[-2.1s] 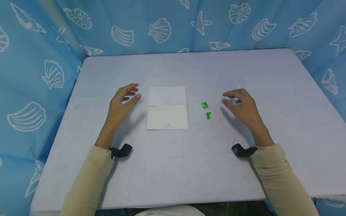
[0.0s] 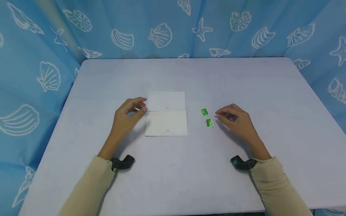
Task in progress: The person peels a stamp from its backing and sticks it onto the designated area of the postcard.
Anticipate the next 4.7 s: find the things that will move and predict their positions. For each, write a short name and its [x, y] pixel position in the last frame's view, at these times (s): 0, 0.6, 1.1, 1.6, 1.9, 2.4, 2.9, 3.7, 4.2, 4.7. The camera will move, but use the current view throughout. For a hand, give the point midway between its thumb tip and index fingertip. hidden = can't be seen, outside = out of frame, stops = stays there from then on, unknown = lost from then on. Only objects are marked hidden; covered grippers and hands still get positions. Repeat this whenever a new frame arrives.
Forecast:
left hand: [150, 105] [152, 106] [152, 106] [155, 108] [156, 110] [159, 111] [161, 112] [162, 113] stops
right hand: [218, 115] [217, 116] [217, 117] [216, 118] [215, 118] [215, 119] stops

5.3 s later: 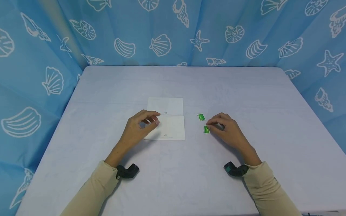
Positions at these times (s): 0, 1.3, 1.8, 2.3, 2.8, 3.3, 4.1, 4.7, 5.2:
green postage stamp: [207, 129] [204, 125] [202, 124] [201, 124] [199, 125] [198, 125] [196, 125] [194, 127] [193, 127]
right hand: [209, 125] [210, 121] [208, 120] [207, 121] [206, 121] [205, 121] [203, 122] [201, 124] [200, 124]

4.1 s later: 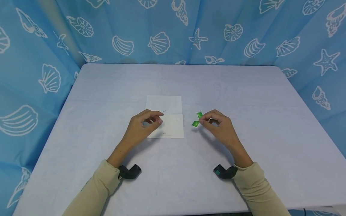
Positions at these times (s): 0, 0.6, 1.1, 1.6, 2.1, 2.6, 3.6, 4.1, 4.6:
green postage stamp: [195, 124] [193, 125] [192, 125] [190, 126] [189, 126] [188, 127] [186, 127] [184, 127] [182, 128]
right hand: [202, 121] [200, 122] [199, 122] [198, 123] [196, 124] [195, 124] [193, 124] [191, 125] [189, 125]

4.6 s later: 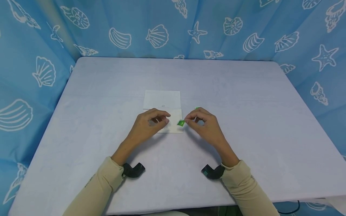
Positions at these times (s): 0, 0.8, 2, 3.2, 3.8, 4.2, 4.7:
green postage stamp: [181, 123] [179, 118] [175, 120] [174, 122] [175, 122] [175, 123] [176, 118]
left hand: [172, 118] [172, 119] [173, 121] [176, 124] [176, 125] [176, 125] [176, 120]
right hand: [188, 120] [187, 117] [180, 123] [179, 125] [180, 125] [181, 124] [184, 119]

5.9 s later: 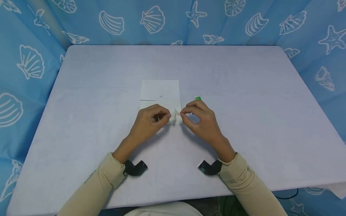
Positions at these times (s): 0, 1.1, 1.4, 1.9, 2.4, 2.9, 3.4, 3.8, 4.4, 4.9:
white stamp backing paper: [178, 113] [182, 112] [185, 112] [188, 112] [190, 112] stops
right hand: [184, 115] [189, 112] [191, 112] [194, 111] [196, 111] [197, 112] [197, 109] [185, 115] [179, 117] [178, 118]

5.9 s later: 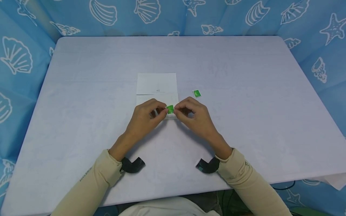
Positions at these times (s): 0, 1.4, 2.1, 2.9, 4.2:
green postage stamp: [170, 109] [179, 104] [179, 101] [180, 92] [174, 80]
left hand: [170, 111] [148, 96] [142, 88] [143, 89] [143, 91]
right hand: [178, 112] [185, 105] [185, 102] [185, 94] [180, 80]

